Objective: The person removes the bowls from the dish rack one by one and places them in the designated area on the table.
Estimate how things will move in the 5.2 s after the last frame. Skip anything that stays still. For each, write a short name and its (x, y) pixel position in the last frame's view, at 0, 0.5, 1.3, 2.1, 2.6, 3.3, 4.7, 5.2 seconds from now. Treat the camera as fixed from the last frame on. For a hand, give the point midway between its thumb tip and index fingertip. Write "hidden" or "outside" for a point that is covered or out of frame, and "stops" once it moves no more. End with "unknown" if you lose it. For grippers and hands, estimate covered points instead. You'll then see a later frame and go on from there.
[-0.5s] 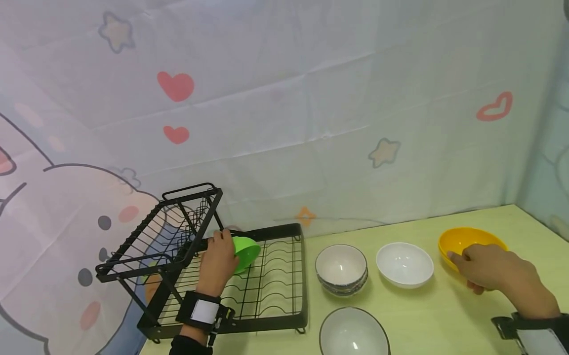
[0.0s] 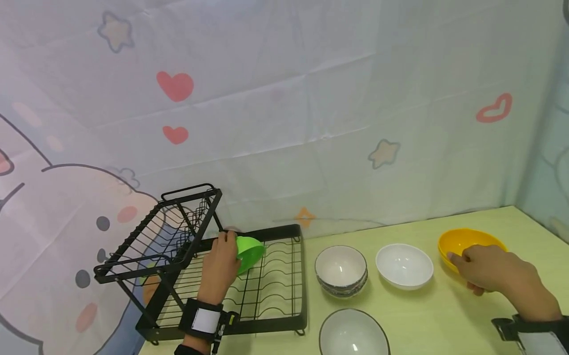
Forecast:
green plastic bowl: (247, 254) (255, 256) (255, 256) (277, 259) (298, 262) (330, 275) (369, 271) (408, 272)
left hand: (248, 241) (253, 243) (252, 244) (271, 245) (291, 247) (312, 253) stops
right hand: (450, 259) (450, 259) (445, 253) (415, 252) (380, 255) (353, 265) (392, 252) (431, 259)

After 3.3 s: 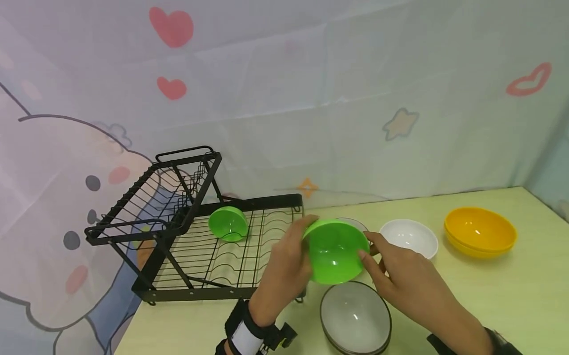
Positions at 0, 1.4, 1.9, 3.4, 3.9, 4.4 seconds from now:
green plastic bowl: (336, 251) (374, 249) (414, 252) (439, 305) stops
left hand: (316, 228) (320, 226) (318, 226) (301, 220) (299, 218) (294, 216)
right hand: (360, 243) (401, 232) (440, 240) (453, 291) (450, 292) (453, 280)

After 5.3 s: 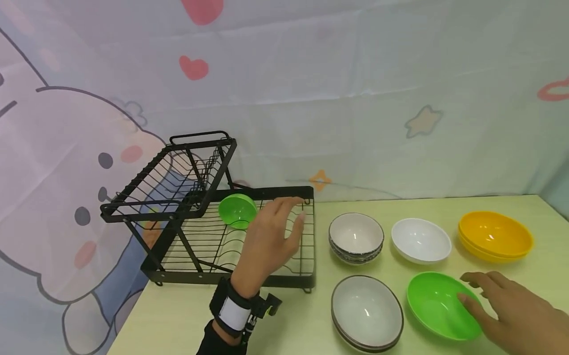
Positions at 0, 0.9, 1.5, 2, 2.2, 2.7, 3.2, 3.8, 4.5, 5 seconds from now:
green plastic bowl: (237, 211) (237, 211) (237, 211) (237, 211) (237, 211) (263, 217) (264, 214) (267, 209) (309, 196) (347, 200)
left hand: (310, 206) (284, 189) (268, 188) (262, 193) (264, 196) (263, 205) (260, 208) (255, 206) (272, 191) (282, 196)
right hand: (452, 277) (438, 284) (434, 288) (437, 293) (441, 296) (440, 300) (437, 302) (433, 301) (428, 300) (427, 296)

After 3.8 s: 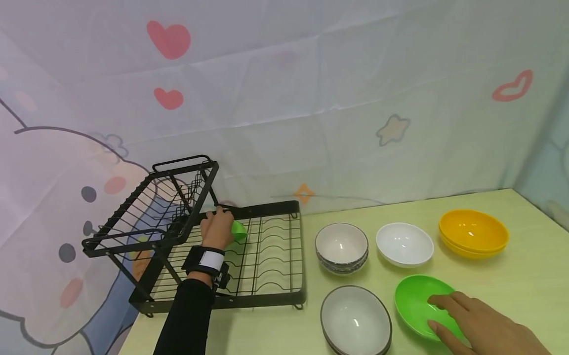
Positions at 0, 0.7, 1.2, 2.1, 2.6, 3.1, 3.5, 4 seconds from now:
green plastic bowl: (235, 230) (255, 218) (264, 224) (284, 246) (292, 248) (315, 257) (342, 274) (366, 289)
left hand: (243, 223) (257, 207) (267, 211) (291, 231) (294, 235) (311, 241) (331, 253) (354, 266)
right hand: (420, 304) (416, 302) (414, 298) (405, 289) (406, 287) (401, 285) (388, 289) (390, 297)

